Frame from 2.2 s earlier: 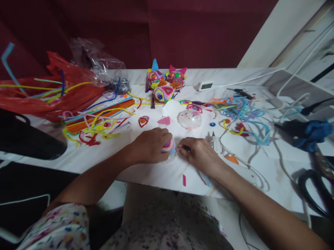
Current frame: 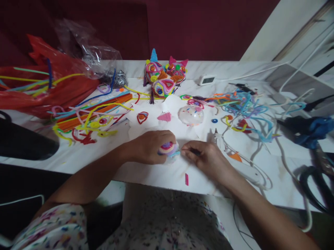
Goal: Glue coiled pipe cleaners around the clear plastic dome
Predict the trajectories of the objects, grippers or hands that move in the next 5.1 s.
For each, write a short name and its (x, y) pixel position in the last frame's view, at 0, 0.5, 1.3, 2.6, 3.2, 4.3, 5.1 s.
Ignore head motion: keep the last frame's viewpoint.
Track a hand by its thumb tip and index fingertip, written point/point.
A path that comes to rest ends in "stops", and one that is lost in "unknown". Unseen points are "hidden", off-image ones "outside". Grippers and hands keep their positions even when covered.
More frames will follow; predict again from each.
light blue pipe cleaner: (179, 153) (182, 153) (198, 167) (199, 183) (197, 184) (201, 184) (200, 184)
white hot glue gun: (227, 153) (227, 153) (227, 153) (213, 179) (210, 179) hidden (207, 176)
left hand: (164, 156)/(176, 145) (167, 156)/(171, 147) (165, 155)/(172, 140) (165, 153)/(169, 140) stops
right hand: (183, 151)/(179, 155) (184, 148)/(181, 152) (234, 168)/(220, 153) (208, 191)/(196, 182) (207, 190)/(197, 190) unknown

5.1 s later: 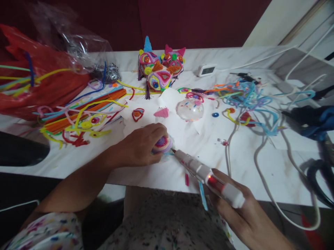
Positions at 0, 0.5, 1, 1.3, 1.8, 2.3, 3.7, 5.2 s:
light blue pipe cleaner: (201, 186) (192, 177) (182, 183) (176, 187) (178, 190) (174, 192) (165, 192) (171, 192)
white hot glue gun: (209, 178) (208, 177) (208, 174) (208, 174) (205, 167) (205, 168) (201, 163) (212, 146)
right hand: (207, 185)/(207, 197) (212, 191)/(203, 193) (212, 187)/(201, 186) (212, 188)/(201, 186) (206, 179)/(197, 180) (206, 180)/(200, 183) (203, 175)/(198, 177) (180, 189)/(173, 183)

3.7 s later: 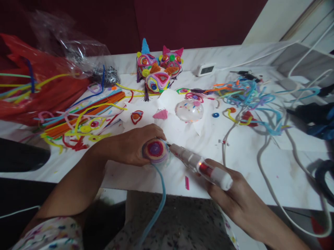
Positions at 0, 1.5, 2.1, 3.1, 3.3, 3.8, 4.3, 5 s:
light blue pipe cleaner: (163, 198) (170, 197) (170, 168) (171, 157) (170, 156) (170, 155) (167, 156) (169, 158)
white hot glue gun: (201, 167) (213, 148) stops
left hand: (152, 164)/(165, 142) (152, 164)/(166, 142) (153, 165)/(165, 145) (150, 162)/(164, 143) (150, 162)/(164, 142) (149, 161)/(164, 142) (146, 161)/(158, 134) (159, 170)/(164, 147)
right hand: (204, 179)/(198, 182) (179, 194)/(173, 187) (178, 174)/(171, 174) (179, 150)/(174, 156) (178, 149)/(173, 155) (177, 147)/(172, 152) (173, 145)/(157, 140) (175, 155)/(165, 149)

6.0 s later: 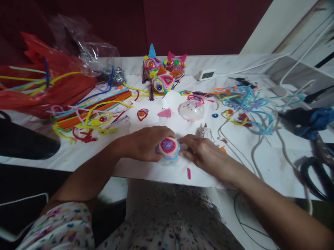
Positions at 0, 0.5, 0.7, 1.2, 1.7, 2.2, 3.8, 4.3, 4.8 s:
light blue pipe cleaner: (176, 151) (175, 154) (175, 153) (176, 153) (174, 151) (175, 151) (170, 145) stops
left hand: (163, 156)/(174, 140) (169, 161)/(175, 147) (168, 159)/(173, 147) (167, 158)/(172, 147) (166, 160)/(173, 146) (162, 158)/(164, 140) unknown
right hand: (180, 150)/(175, 151) (179, 151)/(175, 152) (179, 150)/(175, 152) (178, 147)/(177, 152) (179, 145)/(177, 148) (178, 145)/(175, 144) (177, 143)/(173, 149) (175, 143)/(172, 148) (175, 141)/(174, 146)

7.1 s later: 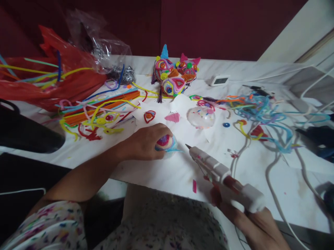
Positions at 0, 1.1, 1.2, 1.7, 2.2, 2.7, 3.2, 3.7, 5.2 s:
white hot glue gun: hidden (212, 182) (211, 182) (211, 182) (211, 178) (207, 181) (208, 175) (207, 170) (208, 172)

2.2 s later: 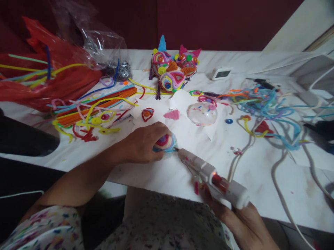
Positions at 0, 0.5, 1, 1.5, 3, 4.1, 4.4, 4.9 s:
light blue pipe cleaner: (170, 148) (170, 149) (170, 150) (169, 151) (168, 154) (167, 157) (170, 158) (170, 152)
white hot glue gun: (213, 178) (209, 182) (211, 176) (209, 171) (210, 175) (213, 152) stops
left hand: (163, 155)/(171, 137) (163, 155)/(171, 136) (163, 156)/(171, 137) (161, 157)/(171, 135) (159, 158)/(171, 133) stops
right hand: (207, 204)/(206, 176) (208, 207)/(199, 183) (209, 191)/(194, 176) (205, 184)/(189, 166) (208, 189)/(189, 170) (195, 174)/(190, 165) (182, 158)/(178, 166) (180, 146)/(177, 154)

